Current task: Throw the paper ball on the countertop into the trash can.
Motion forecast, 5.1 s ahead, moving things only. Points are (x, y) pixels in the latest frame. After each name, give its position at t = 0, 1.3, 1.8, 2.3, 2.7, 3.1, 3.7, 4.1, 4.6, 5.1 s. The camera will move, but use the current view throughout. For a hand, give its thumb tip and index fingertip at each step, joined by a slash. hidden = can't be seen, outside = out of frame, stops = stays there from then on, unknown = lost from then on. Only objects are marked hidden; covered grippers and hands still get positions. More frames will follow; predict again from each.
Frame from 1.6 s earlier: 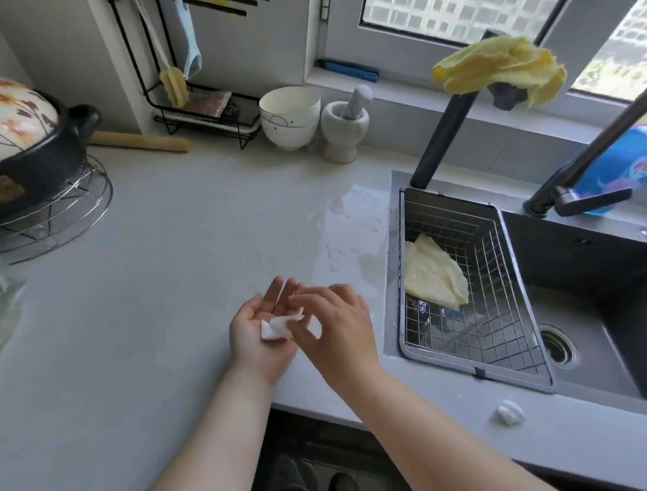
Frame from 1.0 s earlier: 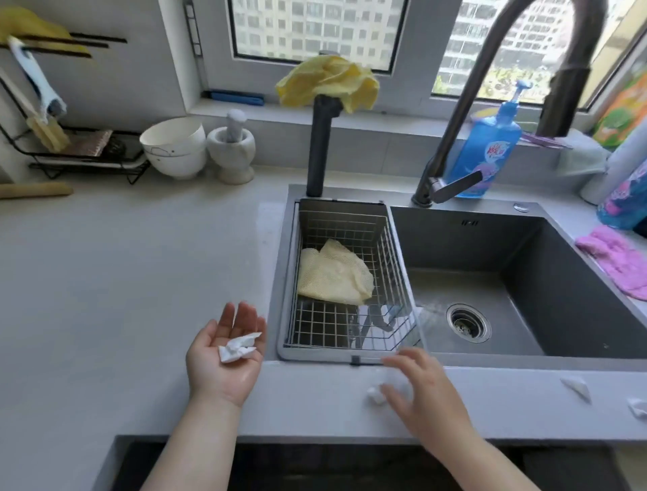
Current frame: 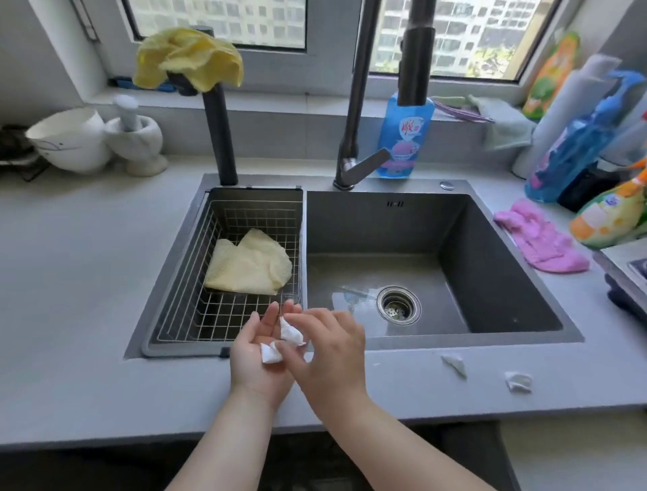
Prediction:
crumpled white paper bunch: (271, 352) (390, 328) (357, 317) (372, 329) (417, 394) (465, 464) outside outside hidden hidden
white paper ball: (291, 331) (404, 320) hidden hidden hidden hidden hidden hidden hidden hidden
white paper scrap: (455, 364) (473, 341) hidden hidden hidden hidden hidden hidden hidden hidden
white trash can lid: (576, 454) (576, 454) (576, 454) (576, 454) (576, 454) (596, 476) (618, 448) (609, 447) (599, 445) (571, 462)
left hand: (263, 310)/(277, 309) (396, 300)/(400, 289) (369, 282)/(384, 283) (374, 288)/(389, 291) unknown
right hand: (277, 335)/(276, 321) (472, 331)/(474, 340) (370, 299)/(367, 293) (501, 363)/(491, 357) outside outside outside outside outside outside

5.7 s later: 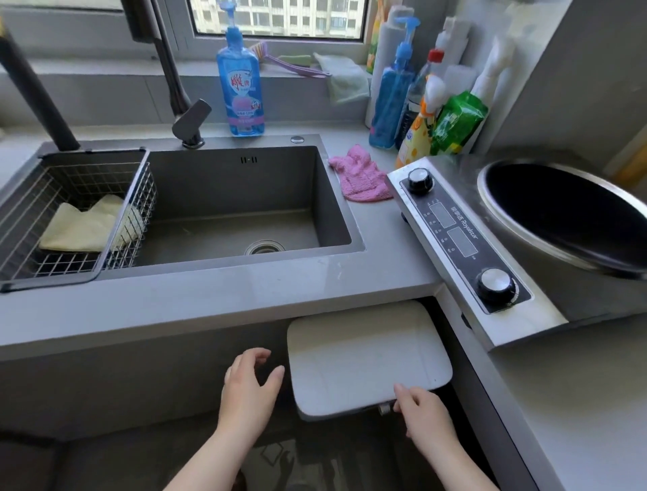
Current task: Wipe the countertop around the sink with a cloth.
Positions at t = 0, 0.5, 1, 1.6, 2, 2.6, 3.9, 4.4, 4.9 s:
blue dish soap pump bottle: (241, 89) (241, 89) (241, 89) (242, 90) (242, 96) (223, 76) (235, 100) (236, 100) (235, 91)
pink cloth: (360, 175) (360, 175) (360, 175) (365, 158) (362, 152) (245, 137) (344, 137) (338, 157) (322, 138)
left hand: (277, 361)/(269, 346) (238, 250)/(242, 239) (233, 144)/(238, 132) (237, 51)/(222, 30) (241, 43)/(237, 37) (212, 10)/(206, 10) (231, 37)/(222, 33) (233, 38)/(224, 30) (227, 107)/(222, 83)
right hand: (395, 379)/(396, 412) (335, 252)/(327, 249) (318, 187)/(335, 176) (344, 149)/(360, 137) (340, 142)/(352, 132) (227, 137)/(228, 124) (334, 138)/(340, 128) (329, 158)/(332, 144) (310, 141)/(316, 126)

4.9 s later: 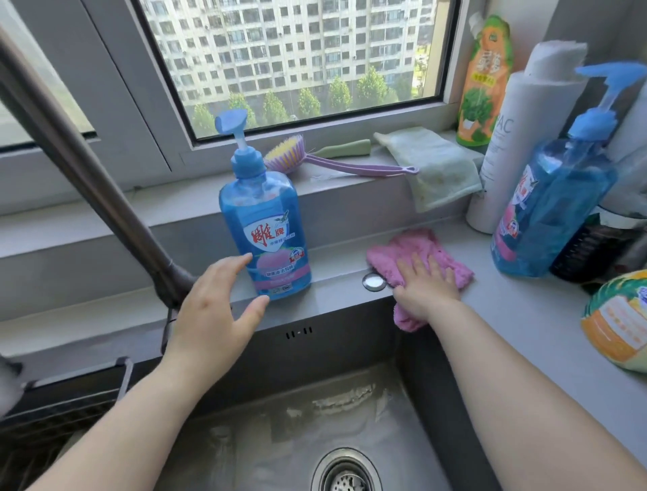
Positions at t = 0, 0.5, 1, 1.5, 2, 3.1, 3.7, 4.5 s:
pink cloth: (417, 271) (471, 342) (568, 488) outside outside hidden hidden hidden
left hand: (261, 292)/(247, 246) (237, 301)/(238, 296) outside/(294, 489) outside outside outside unknown
right hand: (401, 285)/(401, 250) (455, 362)/(450, 308) outside/(527, 418) outside outside outside unknown

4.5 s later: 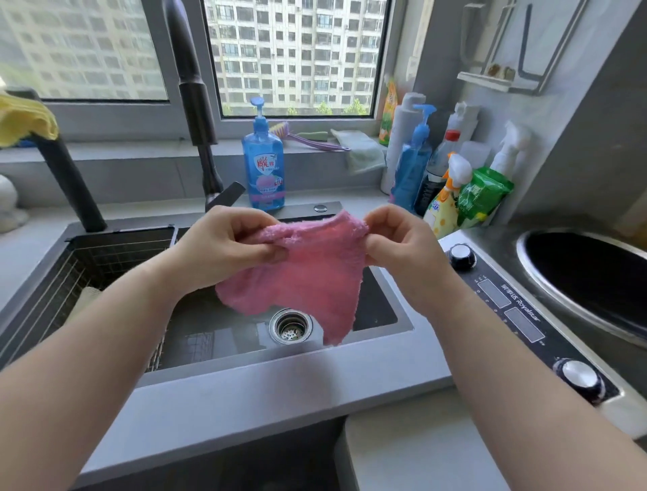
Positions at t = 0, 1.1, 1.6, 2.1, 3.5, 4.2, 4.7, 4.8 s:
pink cloth: (301, 273) (279, 378) (390, 347) (301, 381) outside outside outside outside
left hand: (285, 258)/(299, 246) (279, 360)/(278, 325) (190, 381)/(176, 376) (183, 386)/(170, 373) outside outside outside outside
right hand: (354, 246)/(357, 234) (264, 353)/(263, 317) (403, 340)/(388, 310) (294, 371)/(307, 380) outside outside outside outside

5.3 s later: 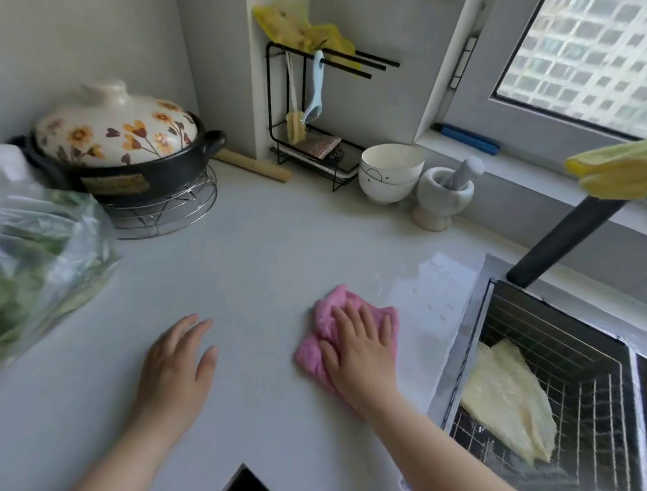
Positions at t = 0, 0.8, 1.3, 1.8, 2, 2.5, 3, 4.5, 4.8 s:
pink cloth: (344, 334) (232, 270) (371, 243) (348, 286) (375, 293) (407, 316) (430, 315) (426, 295) (407, 347)
left hand: (212, 344)/(204, 329) (200, 296)/(177, 299) (204, 298)/(189, 310) (203, 319)/(189, 315) (203, 320)/(187, 306) (203, 326)/(196, 308) (345, 293)/(338, 274) (344, 299)/(332, 295) (348, 287)/(345, 264)
right hand: (317, 344)/(329, 318) (206, 270)/(204, 247) (362, 239)/(369, 228) (340, 290)/(341, 279) (359, 292)/(367, 278) (397, 308)/(410, 289) (426, 317)/(431, 294) (424, 301)/(429, 276) (393, 359)/(409, 342)

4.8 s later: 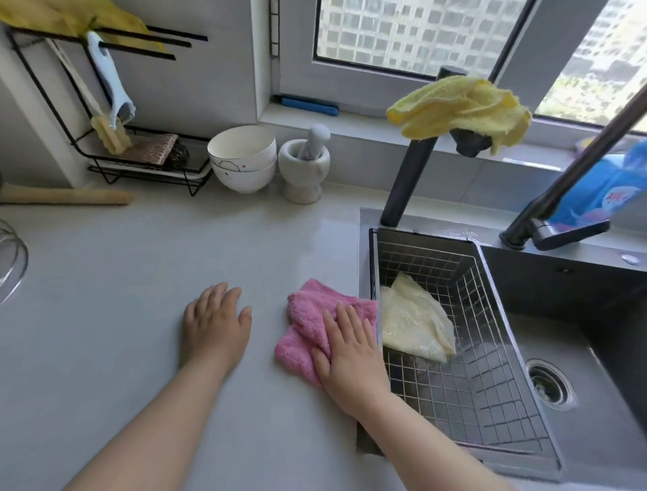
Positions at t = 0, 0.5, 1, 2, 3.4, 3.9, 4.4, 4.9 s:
pink cloth: (321, 329) (314, 387) (468, 301) (421, 212) (417, 219) (486, 241) (360, 244) (357, 218)
left hand: (244, 297)/(233, 273) (248, 310)/(238, 288) (368, 283)/(356, 261) (380, 288)/(366, 280) (377, 285)/(368, 277) (388, 269)/(374, 250) (344, 298)/(323, 302) (339, 278)/(320, 284)
right hand: (312, 349)/(323, 321) (322, 437)/(318, 410) (467, 281)/(462, 274) (397, 215)/(392, 192) (420, 228)/(399, 209) (486, 240)/(470, 230) (361, 251)/(351, 223) (347, 218)/(341, 194)

